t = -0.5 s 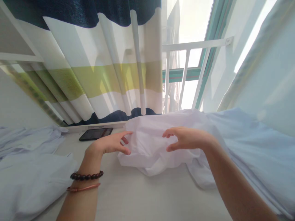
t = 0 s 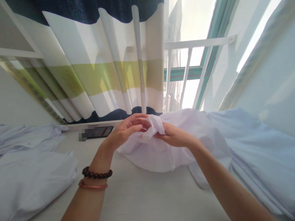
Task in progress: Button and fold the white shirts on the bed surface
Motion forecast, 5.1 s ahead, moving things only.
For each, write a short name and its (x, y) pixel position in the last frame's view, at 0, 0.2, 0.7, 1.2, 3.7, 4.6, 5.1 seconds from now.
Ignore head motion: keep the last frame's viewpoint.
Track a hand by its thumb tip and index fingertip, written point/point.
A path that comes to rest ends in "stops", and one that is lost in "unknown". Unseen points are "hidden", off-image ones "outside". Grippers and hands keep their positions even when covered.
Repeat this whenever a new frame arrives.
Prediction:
white button-up shirt: (166, 147) (165, 138) (168, 156) (166, 159) (169, 133) (165, 152) (165, 154)
left hand: (143, 126)/(148, 118) (141, 137)/(139, 115) (131, 120)/(131, 123) (134, 116)/(137, 117) (99, 98)/(103, 83) (129, 130)/(122, 114) (131, 135)/(126, 134)
right hand: (153, 136)/(148, 135) (175, 118)/(170, 119) (185, 120)/(181, 113) (151, 142)/(149, 129) unknown

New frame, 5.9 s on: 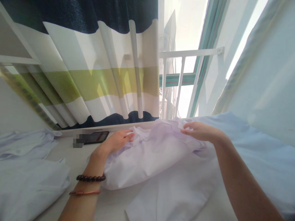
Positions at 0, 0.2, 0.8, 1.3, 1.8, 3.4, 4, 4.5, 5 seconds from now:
white button-up shirt: (161, 161) (160, 162) (159, 161) (159, 161) (159, 159) (156, 164) (157, 161) (153, 157) (159, 155)
left hand: (133, 133)/(133, 140) (134, 137)/(130, 143) (129, 134)/(130, 131) (126, 135)/(129, 132) (116, 122)/(113, 106) (137, 130)/(134, 138) (131, 129)/(128, 126) (112, 119)/(106, 114) (131, 128)/(116, 111)
right hand: (181, 131)/(182, 132) (179, 128)/(181, 124) (178, 127)/(179, 130) (183, 113)/(185, 118) (184, 127)/(183, 128) (168, 142)/(165, 131) (184, 124)/(181, 126) (187, 123)/(190, 128) (173, 125)/(175, 115)

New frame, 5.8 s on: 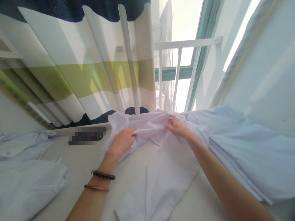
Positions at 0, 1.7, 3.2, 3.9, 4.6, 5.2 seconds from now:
white button-up shirt: (161, 150) (150, 164) (160, 146) (165, 138) (178, 139) (179, 144)
left hand: (136, 135)/(139, 134) (129, 146)/(123, 145) (140, 166)/(146, 160) (159, 164)/(162, 163) (177, 200)/(181, 199) (180, 187)/(179, 190)
right hand: (166, 124)/(168, 117) (163, 131)/(165, 129) (176, 194)/(172, 193) (230, 111)/(226, 108) (294, 100)/(289, 97) (241, 134)/(243, 138)

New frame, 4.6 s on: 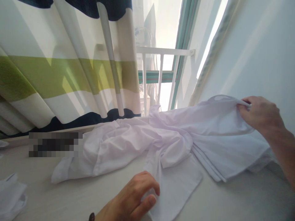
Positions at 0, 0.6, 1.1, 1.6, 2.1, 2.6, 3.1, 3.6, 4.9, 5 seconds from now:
white button-up shirt: (159, 140) (161, 144) (158, 146) (151, 134) (149, 136) (147, 136) (148, 135) (145, 137) (143, 160) (139, 164)
left hand: (155, 197)/(160, 197) (160, 185)/(159, 188) (141, 164)/(147, 162) (132, 150)/(134, 139) (125, 148)/(128, 151) (126, 148)/(132, 139) (121, 142)/(127, 140) (135, 150)/(131, 141) unknown
right hand: (238, 105)/(235, 102) (208, 131)/(210, 135) (168, 164)/(170, 158) (192, 109)/(193, 112) (153, 162)/(148, 154) (166, 126)/(166, 131) (159, 144)/(154, 141) (159, 135)/(159, 137) (171, 140)/(173, 141) (164, 155)/(158, 144)

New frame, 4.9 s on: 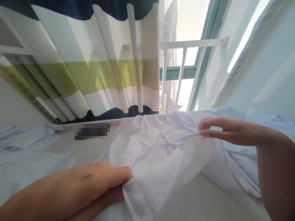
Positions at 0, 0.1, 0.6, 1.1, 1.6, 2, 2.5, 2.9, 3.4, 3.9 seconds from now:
white button-up shirt: (166, 153) (166, 155) (164, 151) (168, 161) (165, 163) (166, 158) (169, 150) (172, 156) (160, 160) (155, 154)
right hand: (198, 137)/(200, 139) (192, 151)/(183, 140) (199, 169)/(203, 172) (214, 154)/(194, 150) (167, 170)/(176, 175) (167, 203)/(153, 208) (162, 188)/(143, 182) (141, 167)/(149, 173) (165, 155)/(168, 161) (147, 176)/(153, 182)

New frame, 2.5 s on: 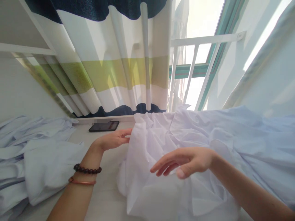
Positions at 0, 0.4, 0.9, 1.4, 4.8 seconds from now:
white button-up shirt: (177, 146) (180, 152) (169, 155) (163, 150) (161, 153)
left hand: (137, 136)/(144, 136) (144, 155)/(149, 143) (129, 127)/(134, 129) (123, 144)/(130, 128) (130, 118)/(124, 111)
right hand: (174, 178)/(154, 173) (150, 160)/(158, 166) (175, 149)/(177, 155) (155, 169)/(161, 175) unknown

